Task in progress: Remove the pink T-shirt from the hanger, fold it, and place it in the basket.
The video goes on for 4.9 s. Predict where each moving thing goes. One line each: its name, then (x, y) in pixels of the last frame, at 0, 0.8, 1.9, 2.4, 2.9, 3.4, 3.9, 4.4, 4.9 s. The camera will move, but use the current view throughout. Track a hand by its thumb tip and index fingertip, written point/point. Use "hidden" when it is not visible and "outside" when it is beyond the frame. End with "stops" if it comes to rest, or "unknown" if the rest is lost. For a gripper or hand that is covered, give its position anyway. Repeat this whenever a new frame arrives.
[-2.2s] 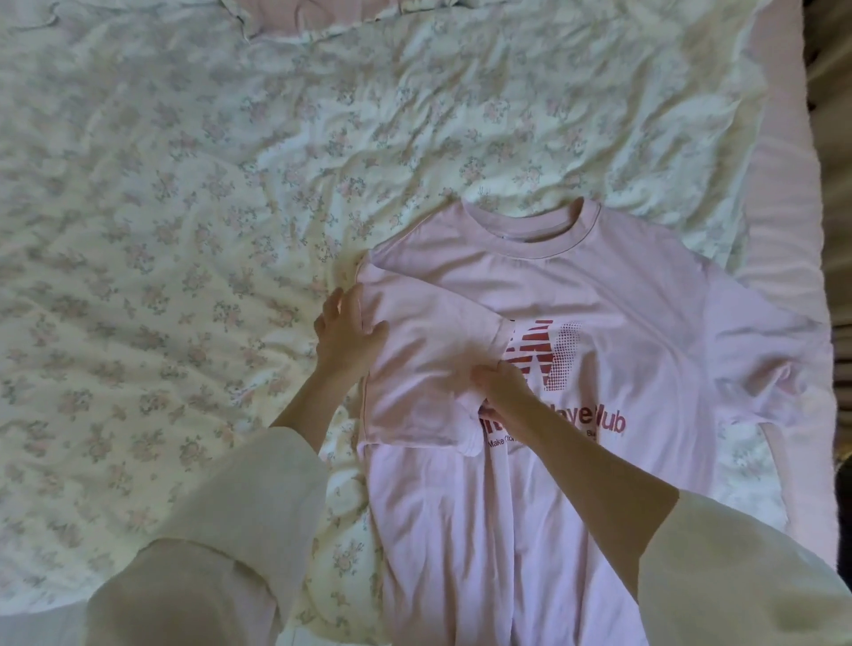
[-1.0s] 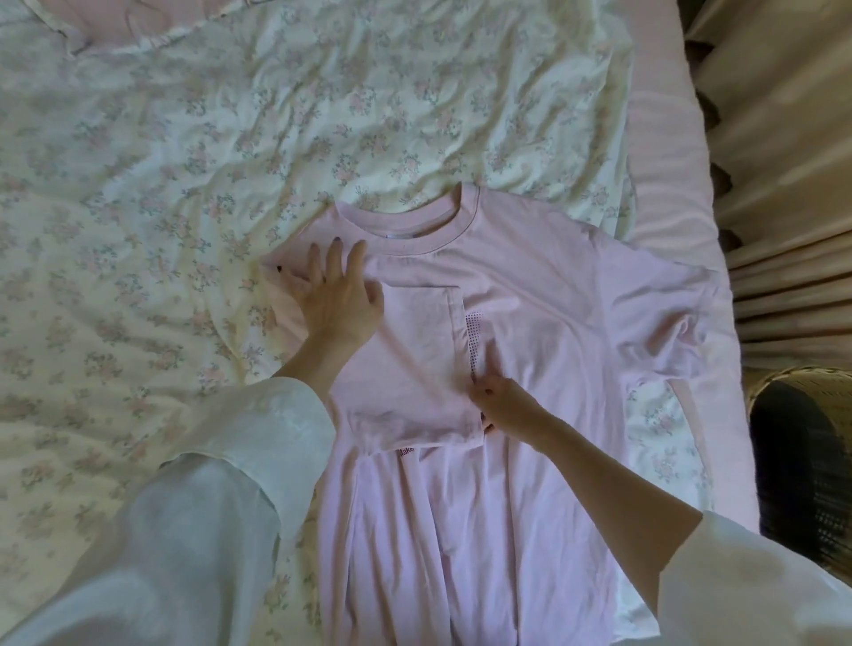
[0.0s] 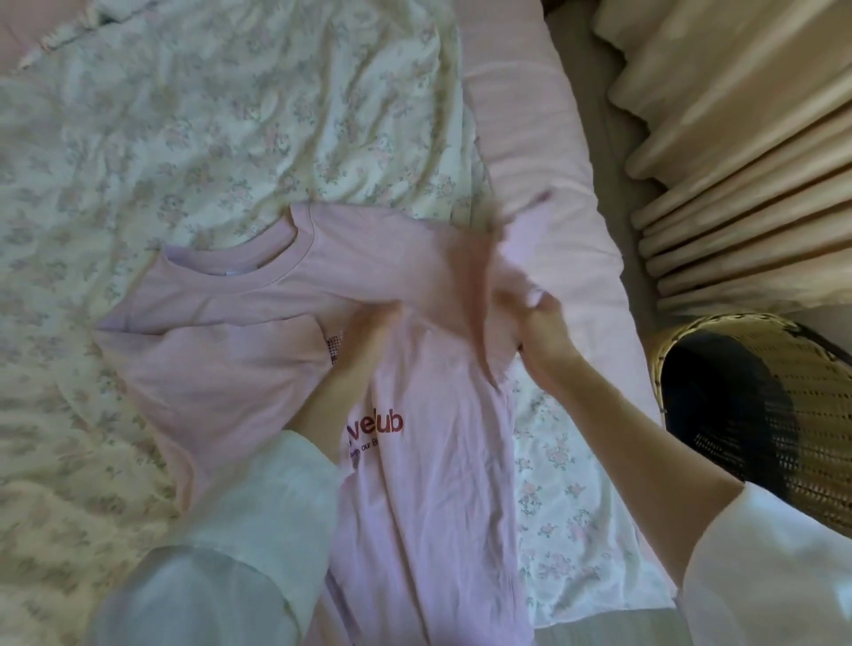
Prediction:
pink T-shirt: (359, 420) (312, 453) (314, 442) (285, 417) (219, 350) (297, 484) (324, 480) (310, 473) (315, 469)
left hand: (397, 295)/(404, 311) (218, 319)/(217, 316) (172, 298)/(165, 300) (65, 208)/(59, 240) outside (151, 439)/(155, 428) (204, 488)/(226, 489) (152, 361)/(145, 383) (114, 361)/(118, 358)
right hand: (494, 300)/(493, 292) (336, 384)/(319, 368) (337, 255)/(346, 231) (317, 152)/(333, 134) outside (407, 359)/(383, 325) (443, 415)/(404, 382) (407, 356)/(408, 304) (393, 363)/(382, 321)

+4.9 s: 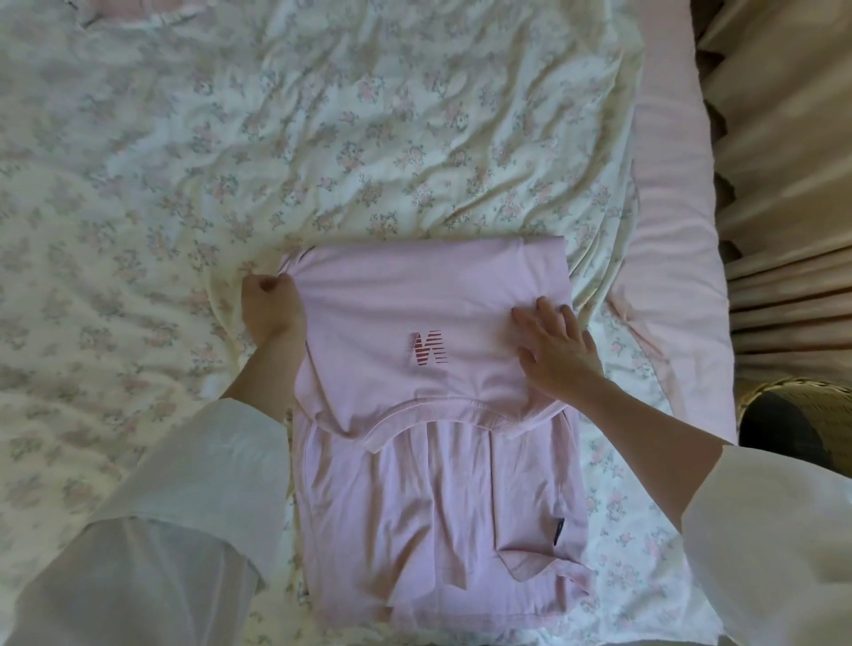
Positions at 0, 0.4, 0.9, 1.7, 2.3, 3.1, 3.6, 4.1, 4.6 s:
pink T-shirt: (437, 426) (442, 416) (440, 330) (443, 396) (438, 393) (433, 394) (430, 397) (436, 398) (441, 394)
left hand: (278, 281)/(283, 278) (337, 268)/(350, 228) (330, 157)/(311, 141) (293, 476)/(325, 441) (321, 312)/(308, 323) (292, 299)/(255, 306) (282, 361)/(263, 362) (332, 370)/(313, 375) (363, 388)/(365, 385)
right hand: (524, 345)/(518, 305) (527, 283)/(527, 217) (571, 152)/(579, 139) (580, 468)/(563, 432) (568, 351)/(583, 328) (550, 332)/(562, 290) (540, 391)/(568, 350) (530, 392)/(526, 405) (534, 391)/(528, 384)

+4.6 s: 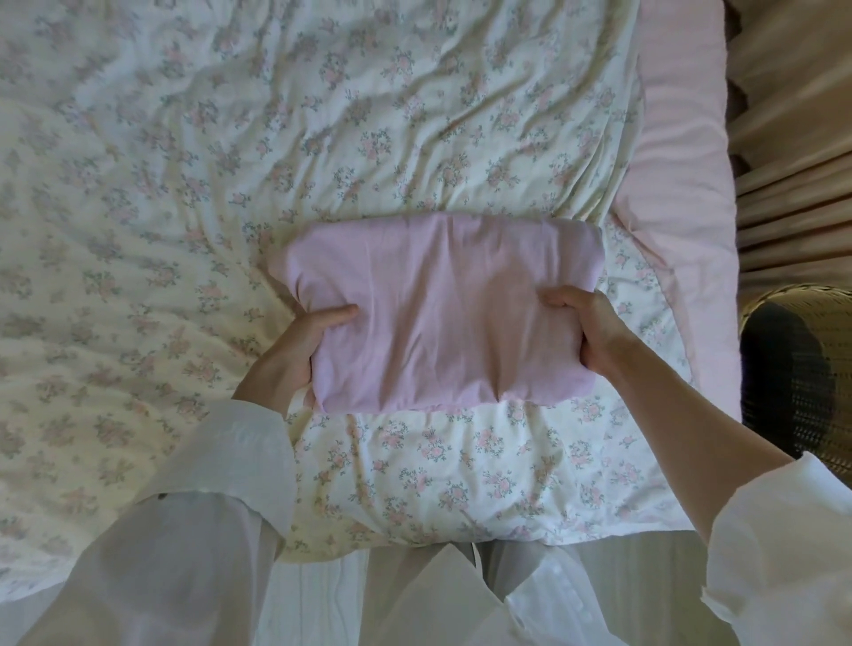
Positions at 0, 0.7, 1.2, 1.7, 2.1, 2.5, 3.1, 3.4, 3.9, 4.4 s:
pink T-shirt: (446, 313) (374, 265) (382, 273) (375, 278) (378, 278) (376, 282) (380, 281) (376, 279) (381, 283) (368, 295)
left hand: (369, 311)/(370, 311) (290, 241)/(320, 251) (339, 300)/(333, 307) (326, 300)/(303, 303) (327, 345)/(323, 326) (312, 396)/(300, 351) (303, 361)/(311, 364) (264, 349)/(273, 348) (336, 266)/(323, 275) (334, 260)/(345, 268)
right hand: (538, 301)/(532, 297) (382, 255)/(376, 219) (417, 351)/(393, 313) (436, 358)/(420, 350) (420, 348)/(406, 320) (426, 344)/(404, 321) (429, 333)/(407, 322) (429, 334)/(405, 322) (415, 286)/(454, 267) (393, 274)/(382, 273)

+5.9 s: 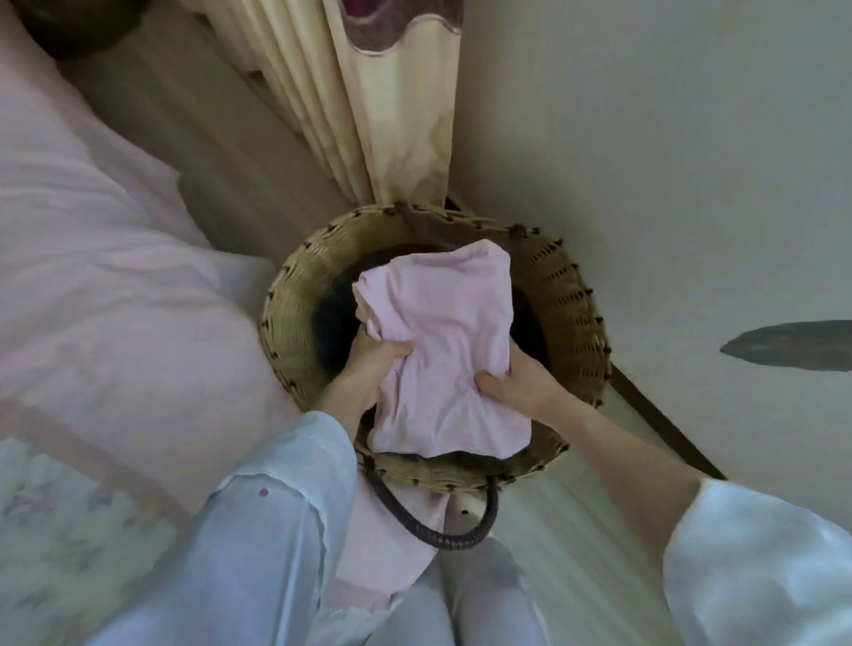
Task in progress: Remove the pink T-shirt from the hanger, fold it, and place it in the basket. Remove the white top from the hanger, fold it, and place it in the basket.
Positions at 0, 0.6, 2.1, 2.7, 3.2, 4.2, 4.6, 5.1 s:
pink T-shirt: (442, 349) (423, 360) (485, 454) hidden hidden hidden hidden hidden
left hand: (422, 339)/(390, 317) (391, 346)/(367, 320) (686, 315)/(657, 244) unknown
right hand: (465, 370)/(483, 323) (440, 371)/(469, 340) (756, 363)/(717, 342) unknown

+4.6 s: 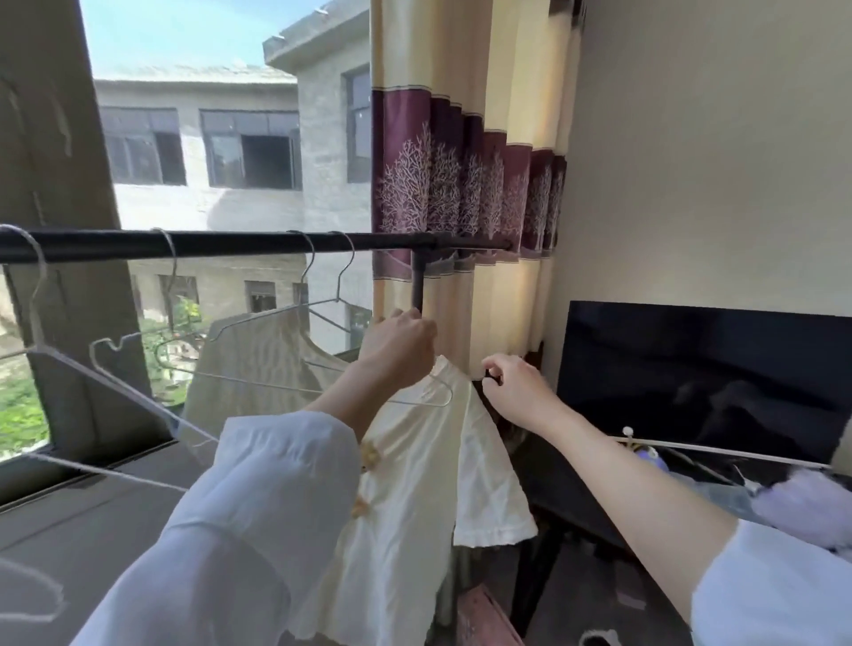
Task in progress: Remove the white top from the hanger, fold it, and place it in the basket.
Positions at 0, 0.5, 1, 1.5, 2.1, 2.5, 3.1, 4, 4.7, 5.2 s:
white top with bear buttons: (379, 480) (378, 491) (367, 513) (395, 512) (387, 527) (390, 582) outside hidden hidden hidden
white wire hanger: (339, 333) (342, 328) (363, 327) (389, 313) (388, 314) (346, 338) (346, 338) hidden hidden hidden
left hand: (424, 334)/(432, 332) (403, 352)/(423, 357) (429, 336)/(438, 310) (338, 372)/(305, 345) (312, 399)/(319, 422) (332, 471)/(343, 485) outside unknown
right hand: (485, 375)/(480, 359) (448, 400)/(458, 419) (467, 430)/(475, 450) (435, 372)/(417, 379) (436, 395)/(419, 406) (433, 462)/(431, 483) outside unknown

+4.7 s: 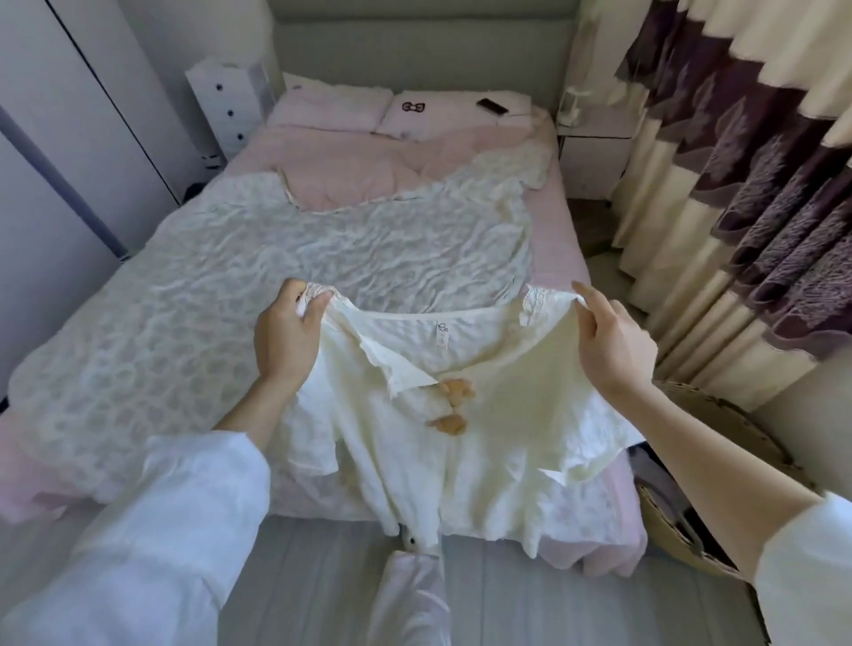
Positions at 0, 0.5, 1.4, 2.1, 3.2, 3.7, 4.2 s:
white top with bear buttons: (450, 420) (430, 316) (433, 355) (441, 339) (432, 356) (427, 347) (427, 354)
left hand: (324, 289)/(307, 304) (364, 205)/(349, 203) (492, 329)/(487, 315) (512, 326)/(510, 312) (462, 349)/(459, 335) (424, 307)/(434, 315) (430, 308)/(424, 304)
right hand: (583, 300)/(576, 279) (495, 210)/(497, 197) (536, 315)/(533, 331) (565, 291)/(561, 288) (521, 320)/(520, 331) (448, 315)/(447, 300) (462, 309)/(454, 309)

